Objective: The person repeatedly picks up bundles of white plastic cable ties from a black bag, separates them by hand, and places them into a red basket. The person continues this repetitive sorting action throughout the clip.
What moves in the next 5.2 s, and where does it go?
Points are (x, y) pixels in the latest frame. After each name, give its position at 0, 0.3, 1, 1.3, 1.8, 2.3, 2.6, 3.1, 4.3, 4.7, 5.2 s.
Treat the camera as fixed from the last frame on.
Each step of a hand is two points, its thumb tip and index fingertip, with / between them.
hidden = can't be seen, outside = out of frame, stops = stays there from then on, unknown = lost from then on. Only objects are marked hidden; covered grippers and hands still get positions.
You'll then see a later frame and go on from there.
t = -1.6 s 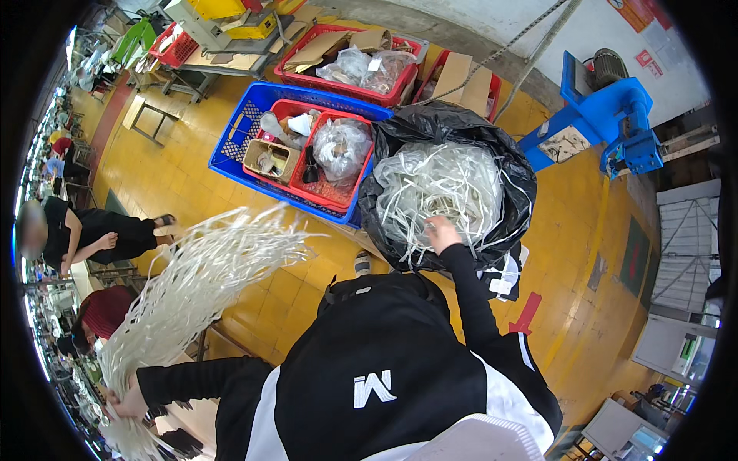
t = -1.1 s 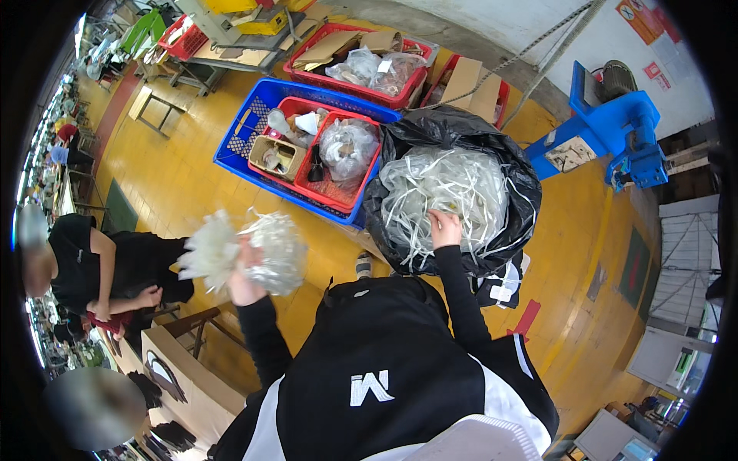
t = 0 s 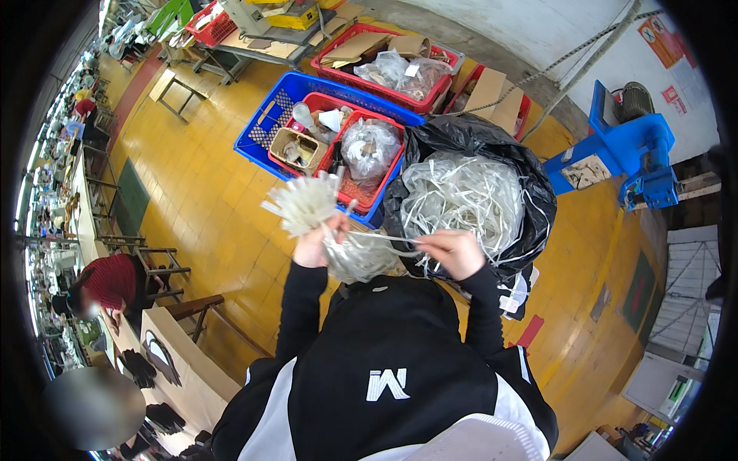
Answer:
bundle of white plastic strips: (325, 225) (260, 229) (345, 241) (344, 244) (291, 246) (316, 242) (317, 240) (340, 220) (195, 253) (192, 268) (293, 241)
single white plastic strip: (383, 237) (370, 229) hidden hidden hidden hidden hidden hidden hidden hidden hidden
left hand: (336, 217)/(341, 219) (241, 204)/(249, 206) (360, 254)/(361, 231) (347, 255)/(348, 240) (287, 237)/(293, 239) (330, 240)/(330, 236) (326, 234)/(334, 240) (331, 198)/(344, 212) (128, 286)/(134, 271) (123, 294)/(131, 291) (273, 227)/(287, 234)
right hand: (425, 250)/(421, 240) (490, 242)/(487, 238) (408, 248)/(405, 243) (412, 238)/(411, 228) (461, 202)/(460, 186) (483, 210)/(480, 191) (492, 217)/(493, 199) (405, 257)/(396, 248) (465, 263)/(464, 256) (455, 227)/(455, 224) (513, 203)/(512, 192)

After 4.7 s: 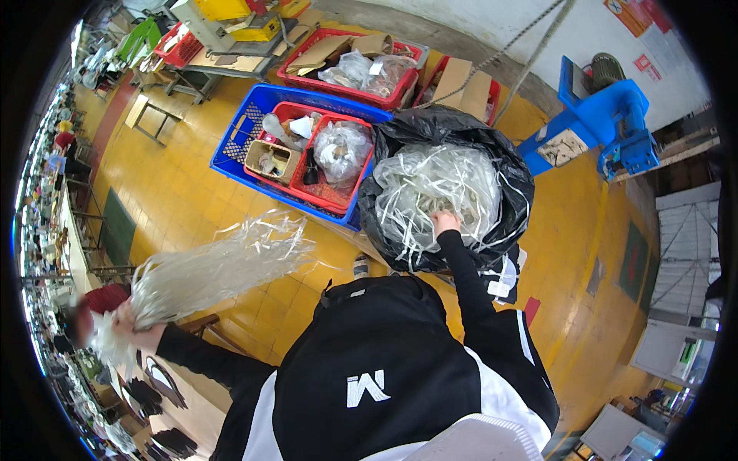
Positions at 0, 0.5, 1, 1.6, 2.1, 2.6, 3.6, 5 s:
bundle of white plastic strips: (179, 286) (267, 248) (345, 233) (252, 220) (223, 232) (301, 224) (266, 223) (257, 247)
single white plastic strip: hidden hidden hidden (318, 244) (325, 228) hidden hidden hidden
single white plastic strip: hidden hidden hidden hidden hidden (334, 207) (336, 237) hidden
left hand: (117, 319)/(123, 314) (247, 236)/(260, 242) (357, 225)/(368, 226) (230, 197)/(240, 194) (207, 212)/(218, 211) (319, 219)/(327, 208) (242, 211)/(257, 218) (258, 247)/(268, 236)
right hand: (435, 218)/(435, 215) (485, 186)/(484, 174) (422, 231)/(418, 207) (404, 281)/(396, 276) (436, 222)/(430, 224) (351, 239)/(353, 242) (392, 251)/(397, 251) (430, 197)/(424, 199)

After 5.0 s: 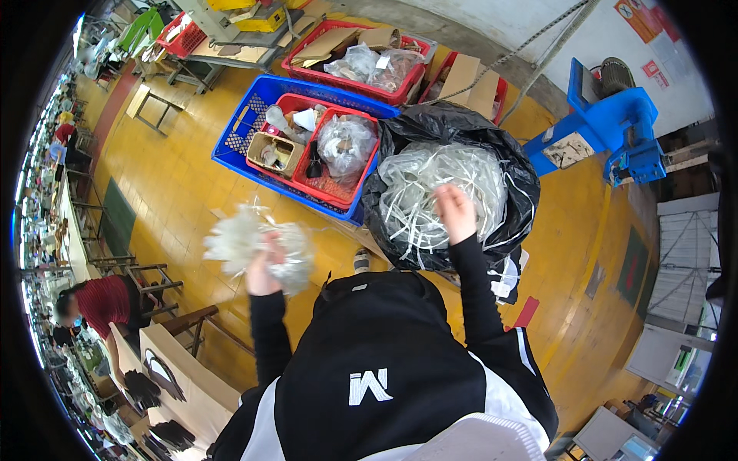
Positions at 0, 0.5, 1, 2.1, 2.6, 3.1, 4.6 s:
bundle of white plastic strips: (259, 244) (327, 233) (284, 221) (144, 240) (131, 294) (174, 282) (265, 265)
single white plastic strip: hidden (372, 238) (345, 235) hidden hidden hidden hidden
left hand: (261, 244)/(271, 233) (350, 242)/(362, 230) (274, 204)/(289, 207) (98, 246)/(97, 237) (79, 309)/(75, 306) (135, 267)/(145, 269) (237, 242)/(246, 248)
right hand: (437, 198)/(431, 200) (374, 249)/(376, 245) (392, 257)/(390, 255) (495, 265)/(493, 242) outside/(567, 440) outside (468, 205)/(469, 192)

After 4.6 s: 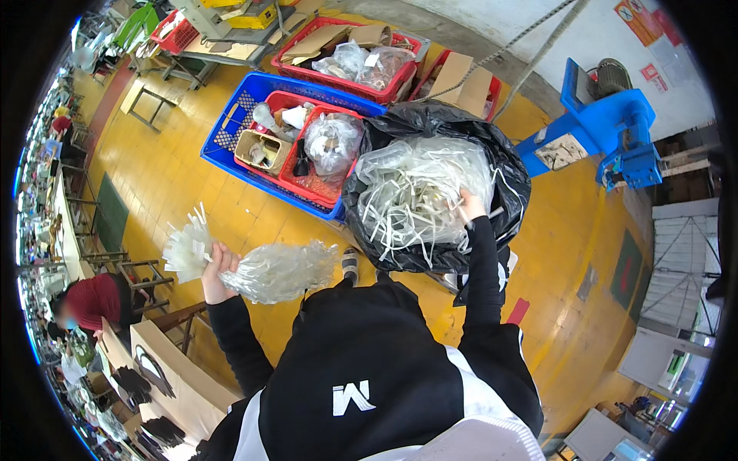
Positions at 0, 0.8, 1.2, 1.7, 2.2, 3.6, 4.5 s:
bundle of white plastic strips: (240, 267) (254, 264) (260, 271) (255, 253) (247, 271) (311, 235) (247, 247)
left hand: (213, 245)/(222, 251) (237, 246)/(246, 253) (245, 256)/(255, 263) (274, 265)/(276, 258) (257, 259)/(261, 257) (333, 244)/(339, 221) (219, 224)/(230, 219)
right hand: (451, 206)/(453, 193) (470, 189)/(468, 196) (465, 187)/(461, 189) (452, 182)/(452, 182) (352, 153)/(350, 146) (348, 250)/(355, 192) (494, 206)/(499, 200)

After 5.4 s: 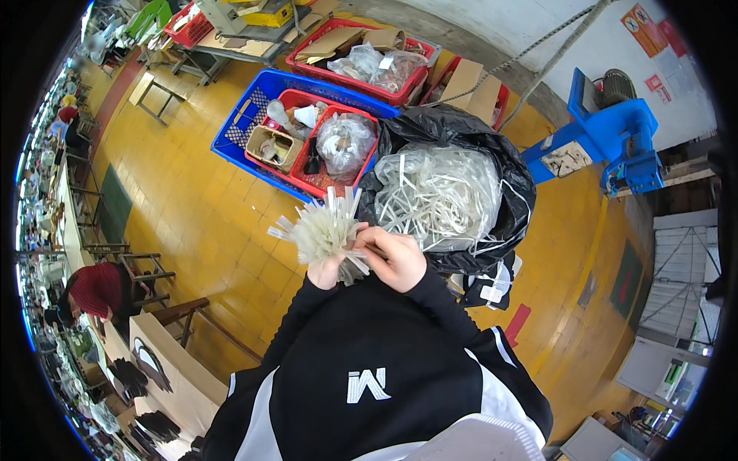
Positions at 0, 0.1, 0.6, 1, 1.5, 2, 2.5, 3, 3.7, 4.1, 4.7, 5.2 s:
bundle of white plastic strips: (325, 234) (328, 236) (192, 255) (169, 299) (293, 212) (300, 207) (164, 248) (119, 304) (159, 277) (263, 215) (317, 214) (292, 218)
single white plastic strip: hidden hidden hidden hidden (353, 194) (353, 228) (317, 231) (295, 233) hidden hidden hidden hidden
single white plastic strip: hidden hidden hidden hidden hidden hidden hidden hidden hidden (498, 196) (329, 195) (334, 207)
left hand: (344, 249)/(354, 228) (347, 248)/(348, 229) (131, 275)/(129, 266) (107, 332)/(107, 331) (327, 208)/(340, 197) (278, 183)/(289, 187) (70, 325)/(71, 319) (63, 371)/(61, 371) (100, 293)/(105, 284) (261, 210)/(268, 211) (318, 201)/(331, 189) (275, 196)/(288, 188)
right hand: (366, 248)/(366, 242) (364, 240)/(365, 233) (441, 207)/(441, 202) (430, 203)/(433, 202) (372, 216)/(373, 215) (377, 247)/(383, 248) (420, 234)/(419, 214) (387, 210)/(384, 187) (469, 180)/(464, 180) (498, 186)/(491, 188) (370, 245)/(373, 243) (414, 227)/(411, 226)

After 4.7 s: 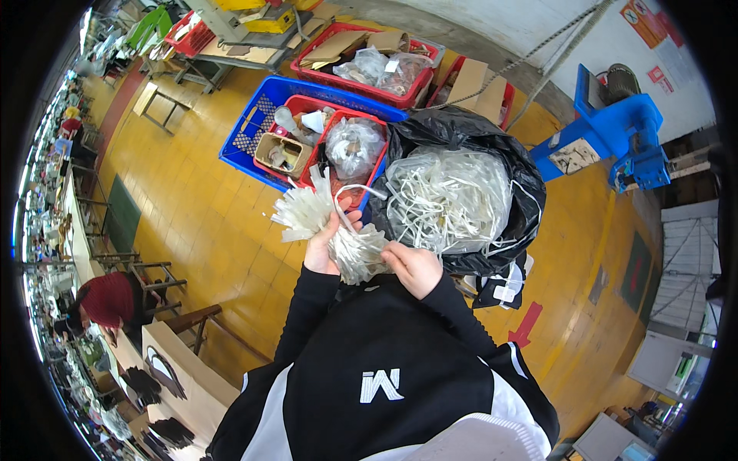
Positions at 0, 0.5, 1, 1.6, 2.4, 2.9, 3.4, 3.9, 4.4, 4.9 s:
bundle of white plastic strips: (332, 227) (307, 231) (272, 245) (301, 238) (307, 241) (332, 253) (264, 253) (180, 300) (306, 251) (299, 240)
single white plastic strip: hidden hidden hidden hidden hidden hidden hidden hidden (364, 236) (350, 252)
left hand: (332, 215)/(344, 201) (289, 211)/(301, 201) (237, 228)/(246, 225) (299, 227)/(309, 224) (305, 230)/(315, 226) (352, 257)/(357, 244) (237, 254)/(244, 246) (121, 337)/(115, 324) (337, 248)/(347, 254) (294, 225)/(304, 231)
right hand: (386, 256)/(388, 254) (429, 236)/(426, 236) (479, 222)/(484, 221) (464, 220)/(468, 219) (463, 222)/(463, 219) (374, 263)/(372, 255) (408, 231)/(417, 214) (443, 230)/(440, 227) (379, 259)/(367, 258) (401, 283)/(391, 279)

